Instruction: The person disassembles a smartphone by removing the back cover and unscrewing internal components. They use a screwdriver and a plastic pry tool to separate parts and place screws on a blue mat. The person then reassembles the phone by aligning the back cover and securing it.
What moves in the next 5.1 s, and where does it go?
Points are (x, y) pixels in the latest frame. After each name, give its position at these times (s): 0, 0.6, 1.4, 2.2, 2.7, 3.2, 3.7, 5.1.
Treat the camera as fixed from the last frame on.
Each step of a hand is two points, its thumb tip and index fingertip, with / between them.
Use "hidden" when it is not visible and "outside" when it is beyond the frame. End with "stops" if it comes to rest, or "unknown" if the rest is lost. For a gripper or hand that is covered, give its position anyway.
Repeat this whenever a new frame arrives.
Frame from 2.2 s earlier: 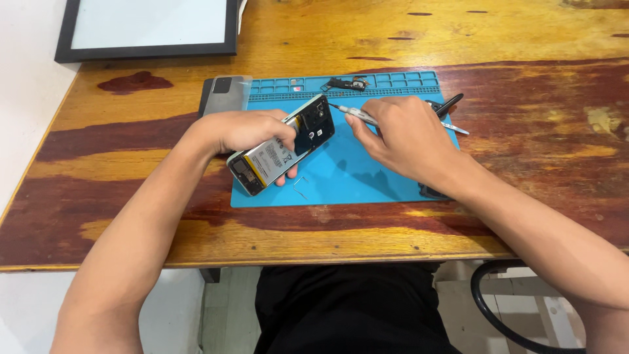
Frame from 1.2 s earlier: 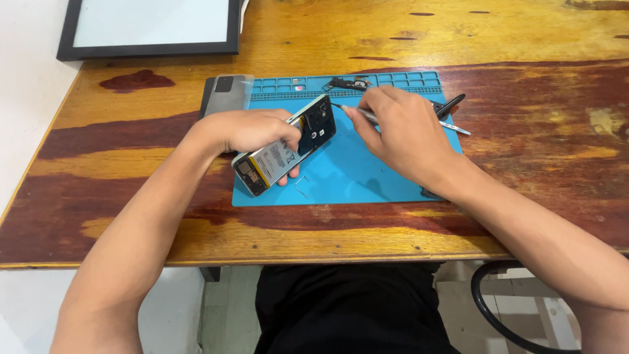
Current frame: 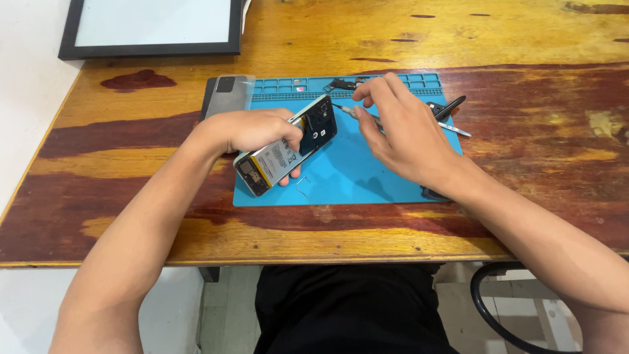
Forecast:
silver precision screwdriver: (370, 118) (368, 118) (367, 118) (379, 146) (373, 145) (368, 145) (346, 125) (347, 133)
right hand: (352, 122)/(358, 94) (356, 117)/(358, 95) (357, 131)/(359, 108) (365, 152)/(367, 146) (391, 163)/(336, 152) (372, 153)/(350, 127) (341, 135)/(335, 116) (334, 145)/(335, 105)

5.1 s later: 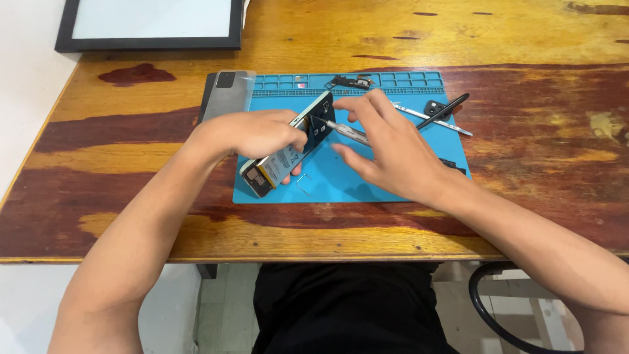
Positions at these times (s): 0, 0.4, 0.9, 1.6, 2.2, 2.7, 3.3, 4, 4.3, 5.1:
silver precision screwdriver: (350, 133) (346, 131) (348, 131) (353, 132) (352, 132) (350, 132) (362, 143) (378, 159) (363, 137) (358, 153)
left hand: (300, 146)/(297, 161) (301, 146)/(298, 161) (302, 155)/(297, 167) (289, 158)/(317, 133) (290, 158)/(304, 144) (294, 153)/(313, 110) (294, 156)/(319, 113) (291, 157)/(317, 120) (286, 148)/(305, 143) (284, 146)/(305, 144)
right hand: (337, 145)/(338, 104) (339, 139)/(337, 103) (339, 134)/(337, 113) (342, 147)/(339, 107) (338, 142)/(337, 113) (343, 147)/(335, 110) (352, 152)/(350, 138) (371, 165)/(350, 139) (353, 142)/(349, 127) (349, 158)/(343, 148)

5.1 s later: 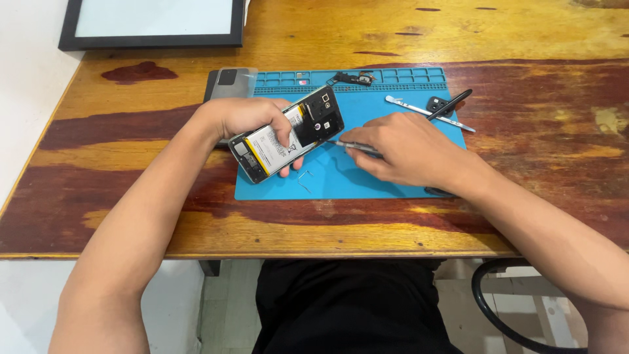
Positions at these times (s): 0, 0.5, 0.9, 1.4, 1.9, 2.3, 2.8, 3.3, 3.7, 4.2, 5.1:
silver precision screwdriver: (360, 148) (362, 145) (369, 146) (367, 139) (365, 133) (362, 132) (360, 132) (370, 130) (374, 128) (363, 128) (370, 124)
right hand: (351, 152)/(345, 143) (351, 151)/(345, 140) (372, 154)/(358, 139) (391, 164)/(351, 142) (378, 144)/(360, 128) (370, 142)/(353, 125) (365, 143)/(352, 125) (356, 139)/(361, 110) (357, 136)/(364, 105) (355, 142)/(350, 112) (367, 135)/(374, 121)

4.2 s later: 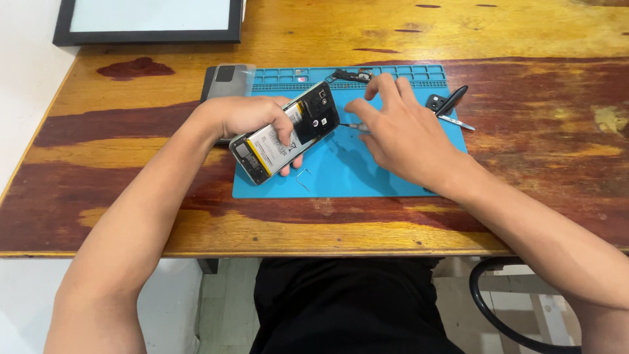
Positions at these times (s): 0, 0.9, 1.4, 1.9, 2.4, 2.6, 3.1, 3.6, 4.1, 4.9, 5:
opened smartphone with exposed battery: (285, 134) (287, 133) (281, 134) (281, 136) (276, 133) (277, 134) (278, 134) (279, 135) (277, 133) (280, 70) (283, 71)
silver precision screwdriver: (365, 127) (373, 122) (361, 125) (357, 130) (354, 128) (356, 127) (361, 127) (375, 135) (371, 134) (363, 118) (357, 124)
left hand: (289, 140)/(307, 131) (288, 139)/(303, 139) (290, 140)/(300, 131) (290, 138)/(294, 129) (282, 136)/(291, 131) (283, 137)/(291, 131) (283, 137)/(290, 128) (285, 138)/(294, 130) (282, 138)/(295, 134) (287, 92)/(309, 45) (291, 95)/(312, 46)
right hand: (357, 141)/(352, 110) (369, 133)/(376, 119) (354, 134)/(354, 121) (351, 136)/(345, 125) (351, 138)/(353, 118) (347, 135)/(361, 119) (356, 137)/(364, 118) (375, 139)/(355, 129) (377, 139)/(362, 123) (355, 132)/(353, 114) (350, 138)/(342, 112)

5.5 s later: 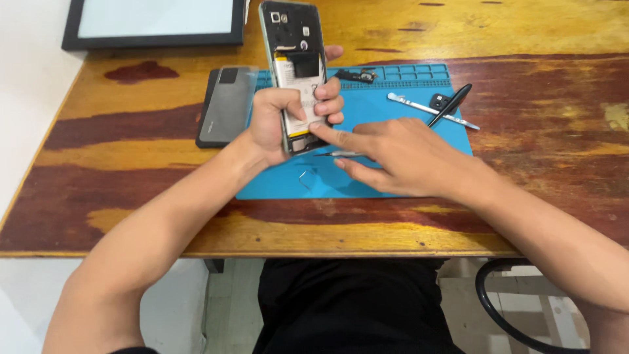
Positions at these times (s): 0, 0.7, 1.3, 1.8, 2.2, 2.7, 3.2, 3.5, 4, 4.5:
silver precision screwdriver: (349, 153) (345, 141) (347, 141) (346, 140) (351, 140) (351, 139) (370, 138) (373, 138) (380, 137) (349, 136)
left hand: (295, 111)/(338, 50) (285, 103)/(334, 64) (292, 104)/(340, 66) (296, 103)/(338, 67) stops
right hand: (345, 165)/(319, 129) (351, 150)/(342, 135) (349, 151)/(346, 138) (347, 150)/(348, 135) (341, 152)/(338, 117) (344, 154)/(339, 116) (359, 150)/(348, 132) (378, 157)/(346, 151) (374, 146)/(371, 131) (346, 145)/(346, 132)

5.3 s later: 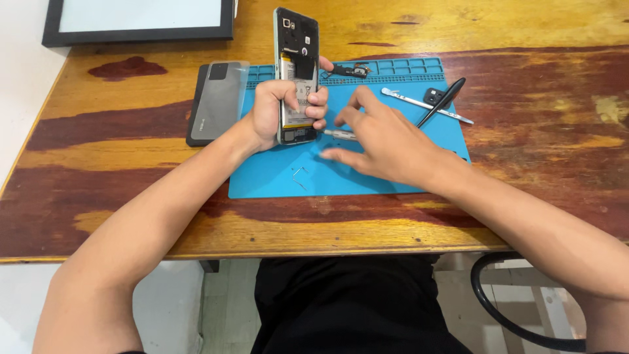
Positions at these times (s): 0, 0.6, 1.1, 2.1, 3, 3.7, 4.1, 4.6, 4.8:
silver precision screwdriver: (345, 135) (345, 133) (347, 132) (341, 129) (363, 149) (355, 128) (337, 137) (330, 143) (341, 142)
right hand: (335, 147)/(339, 125) (333, 151)/(338, 114) (332, 148)/(326, 112) (340, 141)/(330, 126) (387, 147)/(338, 142) (348, 139)/(343, 126) (329, 147)/(321, 132) (325, 143)/(331, 139) (332, 158)/(336, 134)

